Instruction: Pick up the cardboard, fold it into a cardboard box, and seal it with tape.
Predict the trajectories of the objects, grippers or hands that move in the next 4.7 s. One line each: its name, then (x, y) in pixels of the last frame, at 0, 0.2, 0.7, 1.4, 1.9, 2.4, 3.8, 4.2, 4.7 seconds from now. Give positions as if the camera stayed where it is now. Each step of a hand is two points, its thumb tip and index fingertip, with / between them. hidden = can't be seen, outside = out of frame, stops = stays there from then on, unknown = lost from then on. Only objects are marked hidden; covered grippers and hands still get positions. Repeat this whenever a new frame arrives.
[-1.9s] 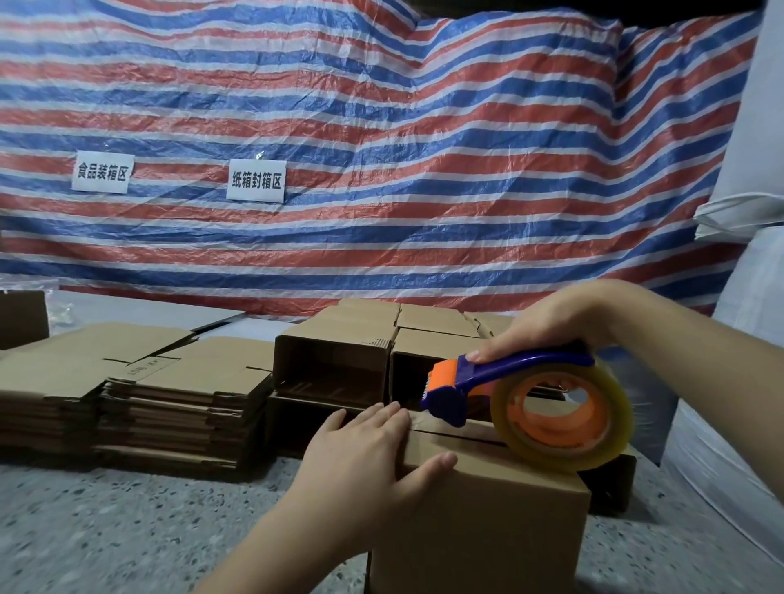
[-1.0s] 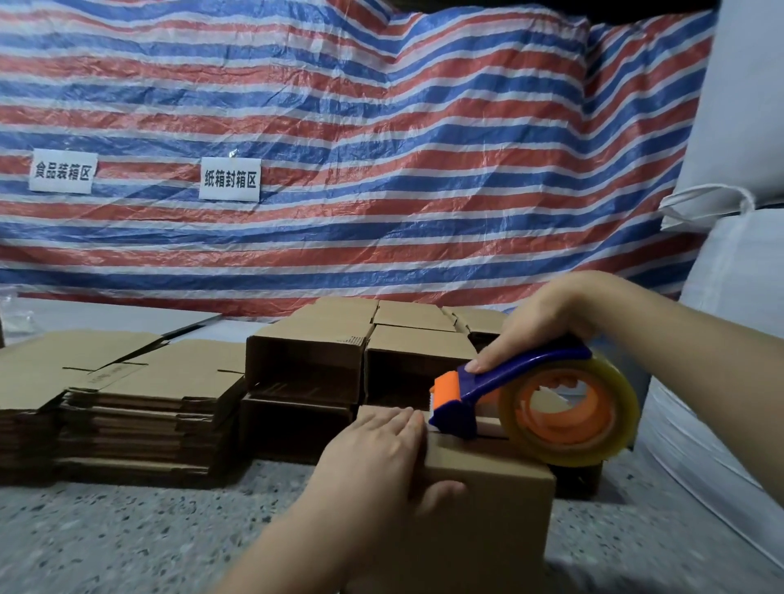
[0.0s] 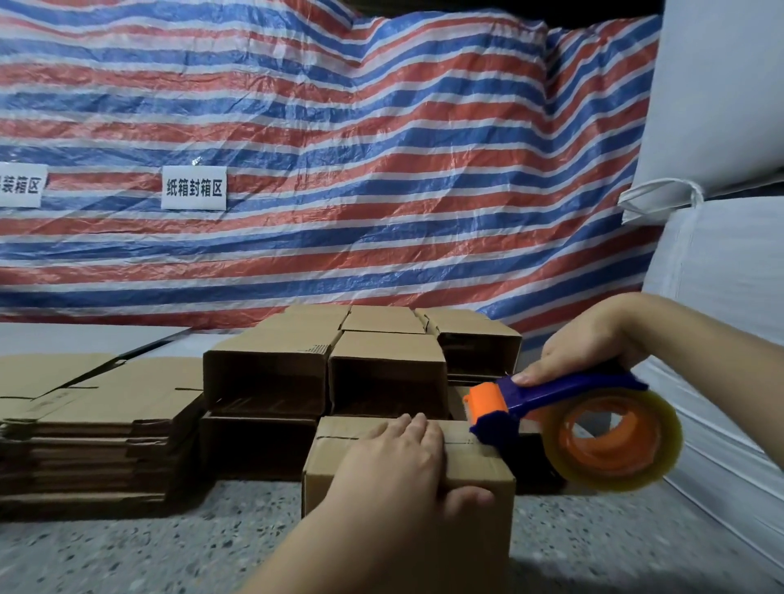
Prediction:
brown cardboard box: (410, 514) (409, 515) (406, 513) (406, 521) (405, 521) (405, 521) (414, 520) (402, 527) (379, 522)
blue and orange tape dispenser: (586, 426) (624, 428) (616, 453) (613, 434) (555, 496) (588, 535) stops
left hand: (486, 494)/(439, 411) (488, 494)/(445, 409) (526, 492)/(491, 412) (525, 489)/(501, 418) (522, 487)/(498, 418) (522, 486)/(500, 414) (455, 395)/(462, 360) (338, 482)/(314, 417) (323, 452)/(326, 481)
right hand: (515, 388)/(549, 409) (553, 395)/(582, 410) (545, 406)/(577, 437) (536, 439)/(574, 407) (512, 491)/(554, 493) (528, 430)/(507, 479) (523, 411)/(490, 409) (468, 459)/(476, 417) (428, 441)/(445, 464)

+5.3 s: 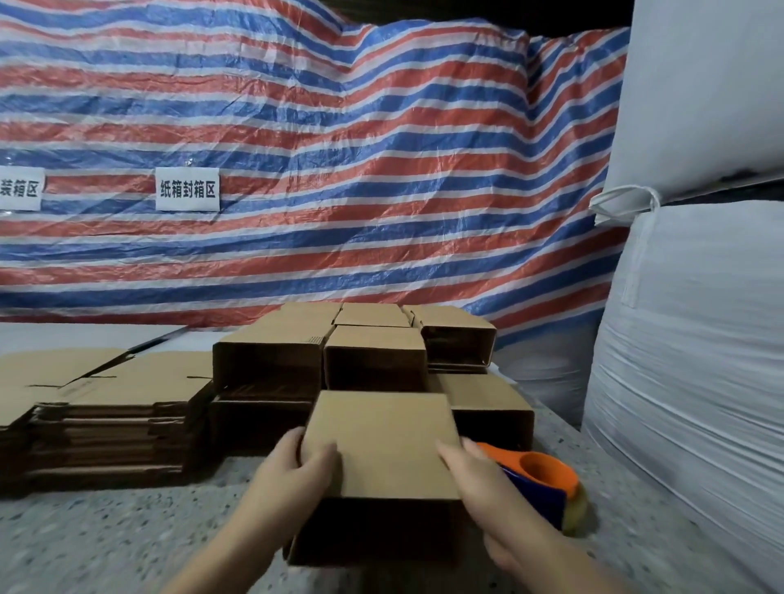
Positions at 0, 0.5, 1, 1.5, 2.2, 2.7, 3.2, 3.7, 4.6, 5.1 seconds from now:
brown cardboard box: (380, 475) (499, 307) (480, 357) stops
brown foldable cardboard box: (132, 380) (132, 380) (132, 380) (132, 380) (132, 380) (132, 380) (138, 392) (125, 323) (369, 330) (368, 460)
left hand: (333, 431)/(320, 418) (459, 300)/(452, 264) (442, 342)/(444, 335) (465, 350)/(442, 326) (261, 320)/(256, 317) (210, 389)/(185, 371) (203, 393)/(187, 389) (130, 300)/(132, 306) (282, 239)/(295, 252) (294, 370)/(299, 385)
right hand: (434, 439)/(424, 439) (531, 276)/(528, 287) (510, 332)/(505, 339) (517, 325)/(511, 333) (351, 307)/(353, 328) (326, 330)/(325, 347) (316, 342)/(316, 361) (329, 315)/(326, 335) (444, 210)/(451, 241) (442, 367)/(446, 384)

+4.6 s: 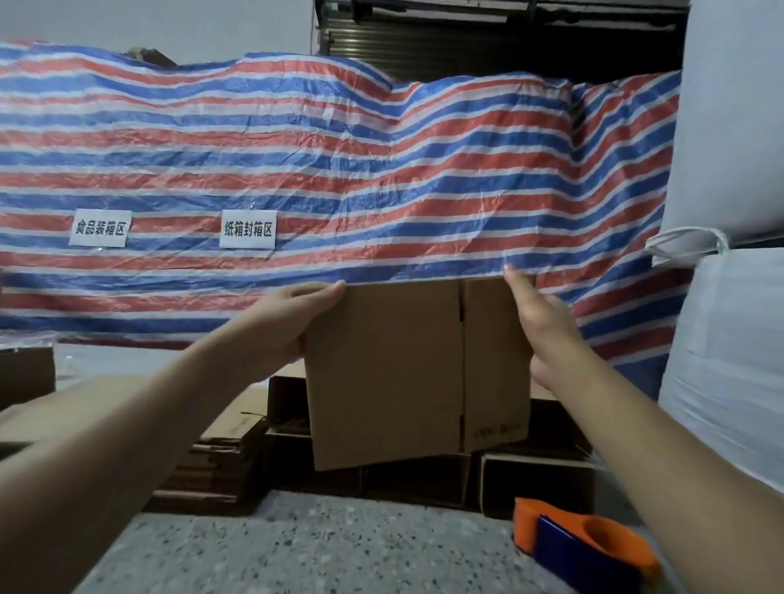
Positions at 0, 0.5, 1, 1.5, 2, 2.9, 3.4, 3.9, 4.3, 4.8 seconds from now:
brown foldable cardboard box: (416, 370) (412, 509) (409, 514) (431, 525) (428, 517) (432, 522) (430, 524) (428, 524) (428, 530) (428, 533)
left hand: (351, 286)/(359, 296) (351, 410)/(353, 425) (362, 417)/(373, 429) (362, 407)/(375, 411) (359, 409)/(395, 433) (373, 450)/(388, 448) (353, 425)/(385, 444) (365, 438)/(382, 444) (377, 442)/(389, 454) (381, 448)/(366, 387)
right hand: (503, 259)/(507, 287) (498, 416)/(501, 434) (491, 416)/(501, 433) (493, 414)/(468, 455) (513, 405)/(455, 429) (509, 432)/(468, 442) (494, 445)/(480, 478) (495, 445)/(475, 476) (494, 440)/(458, 457) (476, 451)/(479, 406)

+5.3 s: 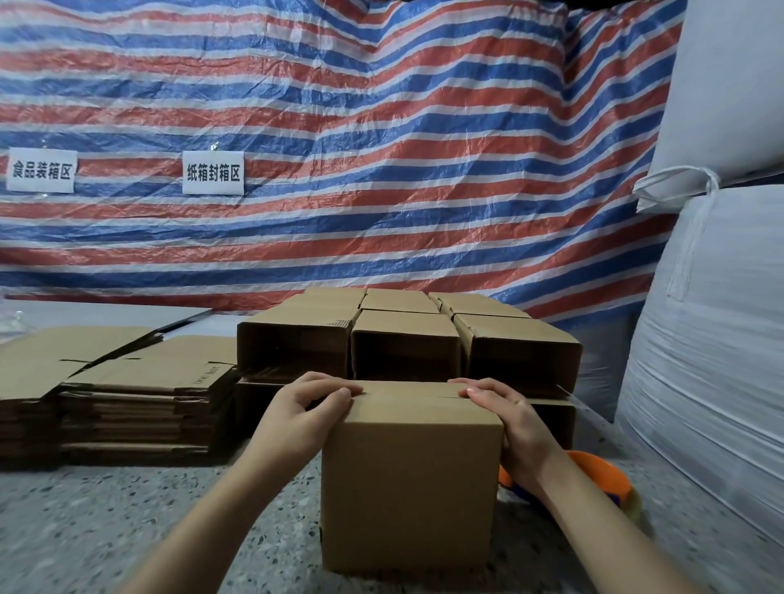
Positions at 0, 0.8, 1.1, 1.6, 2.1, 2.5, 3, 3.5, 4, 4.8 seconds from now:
blue and orange tape dispenser: (594, 481) (594, 481) (556, 484) (498, 325) (392, 325) (396, 326) (400, 327) (391, 338) (387, 345) (402, 365)
left hand: (349, 385)/(367, 385) (444, 419)/(434, 380) (443, 417)/(433, 380) (428, 395)/(423, 372) (350, 308)/(384, 333) (373, 310)/(386, 328) (356, 334)/(371, 348) (307, 365)/(313, 378) (311, 371)/(313, 404) (327, 402)/(336, 429)
right hand: (468, 391)/(449, 394) (510, 407)/(535, 427) (517, 480)/(555, 482) (503, 268)/(499, 314) (436, 283)/(448, 321) (427, 285)/(441, 320) (417, 291)/(439, 320) (404, 313)/(439, 327) (388, 327)/(427, 334) (386, 330)/(420, 335)

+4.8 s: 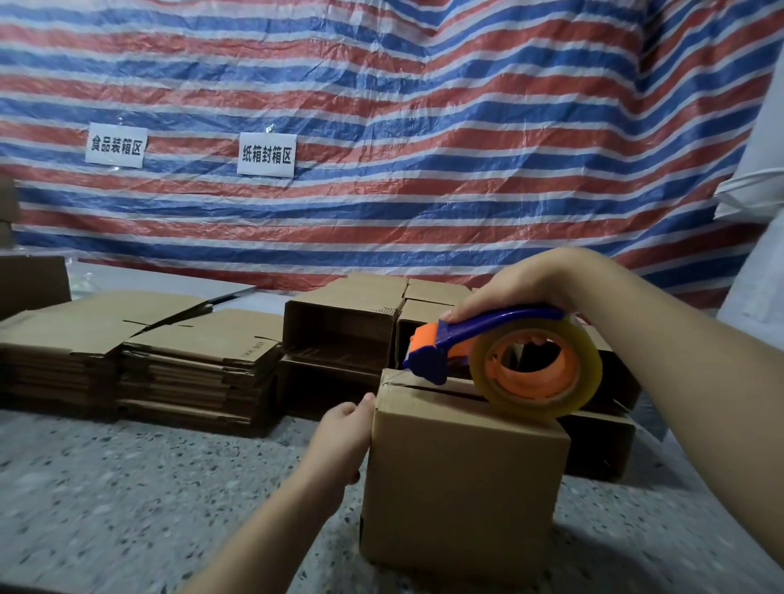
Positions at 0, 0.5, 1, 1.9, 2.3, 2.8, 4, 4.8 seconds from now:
blue and orange tape dispenser: (517, 360) (516, 357) (521, 354) (590, 374) (642, 394) (649, 398) (610, 489) (662, 500)
left hand: (371, 389)/(377, 417) (401, 396)/(380, 361) (417, 384)/(400, 352) (486, 430)/(453, 366) (500, 438)/(455, 395) (550, 452)/(509, 383) (551, 453)/(528, 388) (552, 450)/(527, 392)
right hand: (441, 321)/(473, 330) (441, 317)/(472, 319) (443, 318)/(484, 333) (506, 343)/(554, 357) (556, 358)/(603, 372) (565, 360)/(605, 376) (557, 474)/(603, 497) (560, 404)/(556, 433)

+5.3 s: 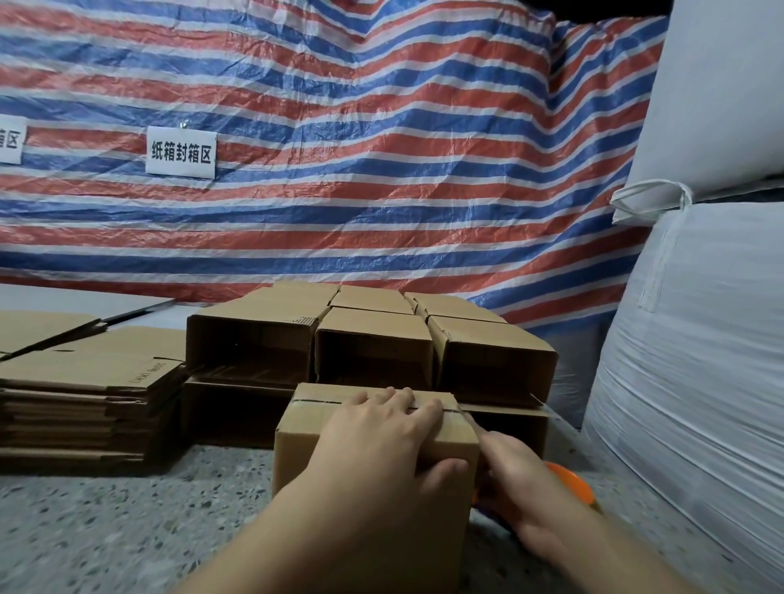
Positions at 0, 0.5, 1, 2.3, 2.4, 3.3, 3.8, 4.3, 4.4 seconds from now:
brown foldable cardboard box: (375, 490) (379, 489) (366, 477) (314, 214) (310, 219) (305, 266) (291, 250) stops
left hand: (464, 458)/(442, 395) (447, 424)/(435, 358) (299, 395)/(291, 360) (258, 144)/(269, 171) (266, 161)/(271, 182) (278, 230)/(268, 244) (211, 208)/(214, 219) (170, 319)/(148, 336) (165, 341)/(146, 325)
right hand: (461, 417)/(445, 443) (476, 401)/(430, 400) (445, 410)/(421, 411) (377, 184)/(371, 207) (366, 191)/(355, 216) (345, 250)/(342, 257) (345, 199)/(347, 220) (363, 226)/(355, 257) (369, 229)/(361, 258)

